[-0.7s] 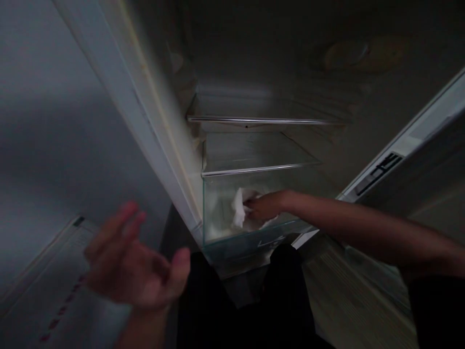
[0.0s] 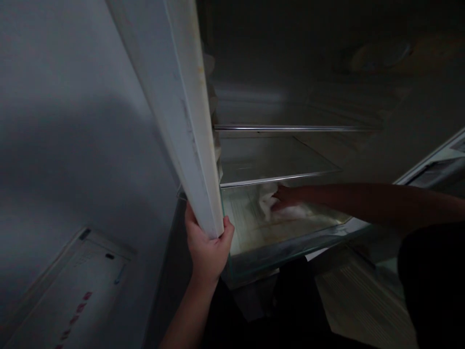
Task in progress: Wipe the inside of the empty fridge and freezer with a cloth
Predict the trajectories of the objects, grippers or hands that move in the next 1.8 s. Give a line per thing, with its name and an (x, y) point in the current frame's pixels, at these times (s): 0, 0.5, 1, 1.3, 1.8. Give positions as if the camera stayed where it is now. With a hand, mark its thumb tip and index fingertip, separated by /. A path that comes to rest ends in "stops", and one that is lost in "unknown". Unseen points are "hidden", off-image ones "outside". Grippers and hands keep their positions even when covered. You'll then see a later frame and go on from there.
white cloth: (275, 202) (239, 218) (293, 204) (239, 231) (295, 208)
right hand: (274, 211)/(268, 199) (242, 237)/(234, 211) (300, 215)/(290, 189) (249, 256)/(228, 219) (324, 230)/(287, 209)

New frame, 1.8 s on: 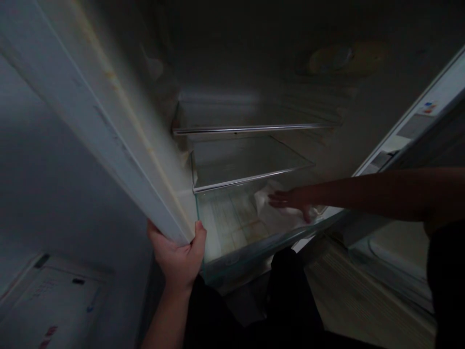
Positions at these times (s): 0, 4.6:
white cloth: (276, 206) (222, 245)
right hand: (304, 224)/(269, 207) (207, 253)/(211, 264)

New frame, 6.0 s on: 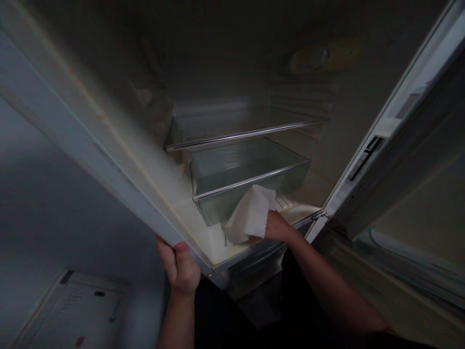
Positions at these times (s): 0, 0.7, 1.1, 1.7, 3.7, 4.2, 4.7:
white cloth: (251, 213) (245, 211) (241, 210) (267, 197) (363, 325) outside hidden
left hand: (182, 243)/(167, 222) (184, 242)/(166, 223) (183, 243)/(167, 223) (183, 243)/(165, 222) (373, 306)/(380, 307) outside (435, 268)/(414, 253)

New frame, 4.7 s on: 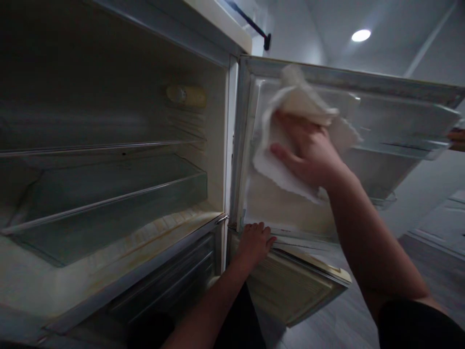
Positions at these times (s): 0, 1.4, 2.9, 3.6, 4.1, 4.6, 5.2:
white cloth: hidden (257, 148) hidden (267, 146) (274, 151) (277, 158) (273, 154)
fridge door with clear shelves: (345, 160) (335, 154) (336, 156) (334, 157) (334, 156) (334, 158) (332, 159)

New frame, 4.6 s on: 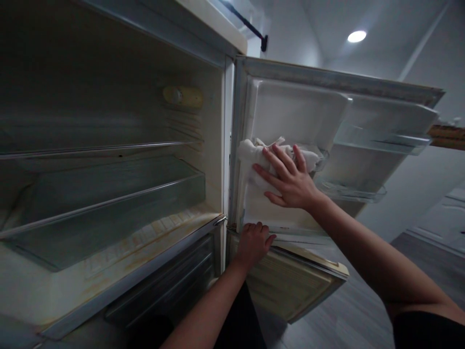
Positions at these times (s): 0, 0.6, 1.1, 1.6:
white cloth: (275, 158) (270, 154) (295, 162) (283, 115)
right hand: (267, 190)/(257, 172) (254, 158)/(254, 145) (308, 161)/(297, 147) (268, 144)/(259, 132)

